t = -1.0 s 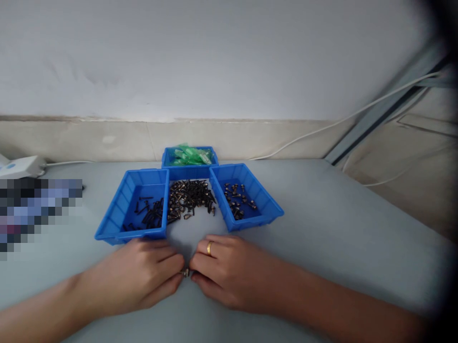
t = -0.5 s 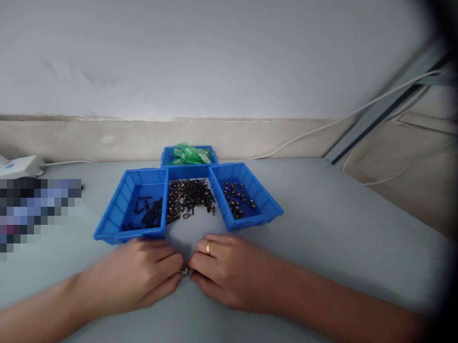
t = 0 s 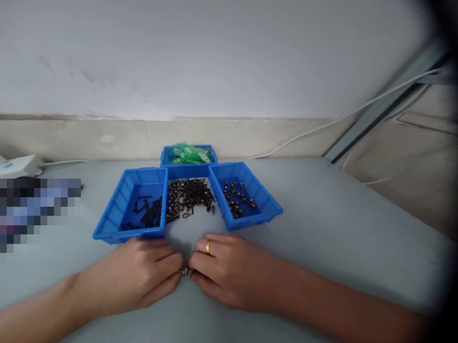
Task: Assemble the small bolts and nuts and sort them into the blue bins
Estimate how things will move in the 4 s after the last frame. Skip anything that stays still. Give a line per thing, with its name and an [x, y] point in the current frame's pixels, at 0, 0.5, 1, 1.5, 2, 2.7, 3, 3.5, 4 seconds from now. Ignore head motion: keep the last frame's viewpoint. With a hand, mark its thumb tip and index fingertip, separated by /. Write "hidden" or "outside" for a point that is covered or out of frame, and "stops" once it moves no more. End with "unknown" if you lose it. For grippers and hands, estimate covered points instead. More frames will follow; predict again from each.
small dark bolt with metal nut: [185, 272] [186, 272] [186, 271] [186, 271] [184, 273] [189, 263] stops
right hand: [192, 277]/[198, 275] [192, 277]/[198, 275] [192, 278]/[198, 276] [192, 278]/[198, 276] [188, 281]/[194, 272] [195, 271]/[196, 266] [195, 270]/[196, 267] [197, 269]/[196, 268] [198, 267]/[196, 268]

